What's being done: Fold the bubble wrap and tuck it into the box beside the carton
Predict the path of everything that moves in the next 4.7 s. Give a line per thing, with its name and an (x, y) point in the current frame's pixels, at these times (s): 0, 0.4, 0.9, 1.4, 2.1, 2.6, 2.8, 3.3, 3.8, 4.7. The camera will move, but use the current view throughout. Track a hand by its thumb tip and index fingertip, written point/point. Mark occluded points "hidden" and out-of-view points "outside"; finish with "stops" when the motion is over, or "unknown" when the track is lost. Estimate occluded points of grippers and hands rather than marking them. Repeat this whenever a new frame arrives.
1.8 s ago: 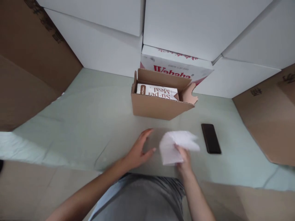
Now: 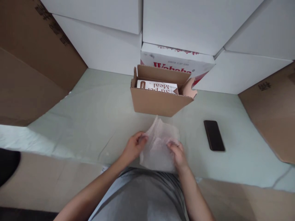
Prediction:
clear bubble wrap sheet: (159, 144) (156, 140) (154, 140) (155, 140) (155, 133) (155, 132) (155, 132) (157, 135) stops
left hand: (147, 138)/(148, 139) (138, 137)/(147, 129) (132, 146)/(141, 144) (134, 158)/(145, 150) (138, 141)/(144, 140) (137, 136)/(139, 128) (140, 143)/(143, 132) (139, 142)/(143, 136) (135, 133)/(133, 138) (135, 133)/(137, 126)
right hand: (167, 143)/(166, 142) (168, 141)/(177, 129) (171, 149)/(166, 142) (170, 156)/(165, 152) (173, 145)/(171, 142) (171, 142)/(167, 136) (170, 142)/(167, 137) (174, 146)/(172, 142) (175, 139)/(174, 140) (150, 146)/(150, 133)

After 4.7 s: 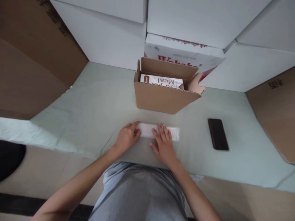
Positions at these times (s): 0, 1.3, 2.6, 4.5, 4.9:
clear bubble wrap sheet: (158, 131) (152, 136) (154, 132) (201, 73) (187, 88)
left hand: (137, 130)/(139, 122) (144, 153)/(151, 148) (149, 138)/(151, 132) (138, 138)/(144, 133) (136, 135)/(142, 133)
right hand: (152, 143)/(153, 130) (158, 154)/(151, 147) (158, 142)/(158, 131) (210, 68)/(211, 62) (189, 81)/(189, 83)

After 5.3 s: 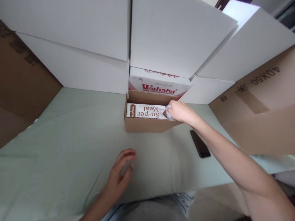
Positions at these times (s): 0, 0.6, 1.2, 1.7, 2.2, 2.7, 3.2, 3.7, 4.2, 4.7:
clear bubble wrap sheet: (169, 112) (170, 112) (174, 113) (174, 113) (174, 113) (174, 113) (168, 115) (175, 109) (179, 165) (155, 167)
open brown cardboard box: (152, 115) (152, 115) (153, 115) (152, 136) (147, 132) (152, 119) stops
left hand: (131, 164)/(137, 160) (126, 162)/(130, 157) (133, 133)/(124, 117) (131, 151)/(128, 143) (130, 152)/(123, 140) (132, 139)/(124, 123) (131, 146)/(122, 131) (136, 145)/(137, 130) (146, 165)/(148, 153) (152, 161)/(151, 163)
right hand: (169, 108)/(170, 110) (169, 113)/(170, 114) (179, 111)/(172, 105) (169, 150)/(170, 144) unknown

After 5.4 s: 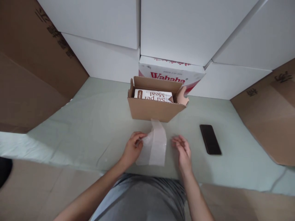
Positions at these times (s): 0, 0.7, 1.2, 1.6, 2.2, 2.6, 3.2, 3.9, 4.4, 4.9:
clear bubble wrap sheet: (153, 146) (153, 146) (156, 148) (150, 147) (153, 140) (153, 138) (153, 139) (154, 136) (153, 136) (149, 143)
left hand: (143, 142)/(147, 137) (137, 147)/(146, 140) (143, 152)/(152, 149) (139, 167)/(147, 152) (136, 150)/(140, 148) (136, 143)/(138, 137) (140, 155)/(144, 143) (136, 137)/(136, 132) (140, 136)/(139, 126) (148, 152)/(154, 143)
right hand: (177, 144)/(178, 137) (166, 154)/(163, 142) (172, 159)/(165, 144) (167, 157)/(159, 147) (169, 157)/(166, 153) (169, 151)/(167, 142) (168, 152)/(166, 145) (171, 141)/(174, 134) (168, 137)/(168, 131) (170, 154)/(167, 141)

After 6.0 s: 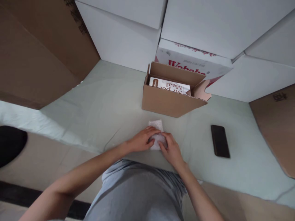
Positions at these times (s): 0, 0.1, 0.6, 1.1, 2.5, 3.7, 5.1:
clear bubble wrap sheet: (157, 134) (157, 134) (158, 135) (158, 132) (204, 83) (192, 109) (192, 109)
open brown cardboard box: (172, 94) (172, 94) (172, 94) (172, 94) (175, 93) (171, 100) (172, 105)
left hand: (155, 141)/(162, 133) (152, 139)/(162, 132) (154, 141)/(160, 134) (153, 131)/(154, 125) (186, 99)/(185, 90) (173, 115)/(176, 111) (143, 104)/(141, 91)
right hand: (161, 142)/(160, 134) (164, 144)/(162, 135) (165, 147)/(160, 139) (163, 135)/(165, 124) (214, 78)/(216, 75) (203, 108)/(209, 110) (205, 117)/(210, 127)

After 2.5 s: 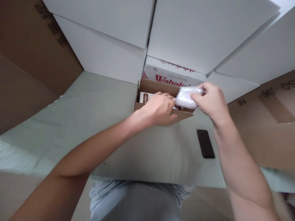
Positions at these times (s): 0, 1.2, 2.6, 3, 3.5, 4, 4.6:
clear bubble wrap sheet: (188, 98) (180, 120) (180, 120) (180, 120) (180, 118) (192, 103) (164, 148)
open brown cardboard box: (164, 106) (161, 111) (162, 117) (161, 111) (164, 109) stops
left hand: (175, 113)/(173, 104) (164, 129)/(167, 124) (135, 121)/(132, 107) (139, 114)/(136, 104) (145, 119)/(148, 105) (153, 111)/(155, 111) (157, 150)/(156, 137)
right hand: (195, 94)/(197, 91) (189, 119)/(194, 120) (192, 127)/(197, 135) (200, 120)/(198, 111) (182, 113)/(178, 113) (209, 101)/(197, 96) (169, 149)/(166, 150)

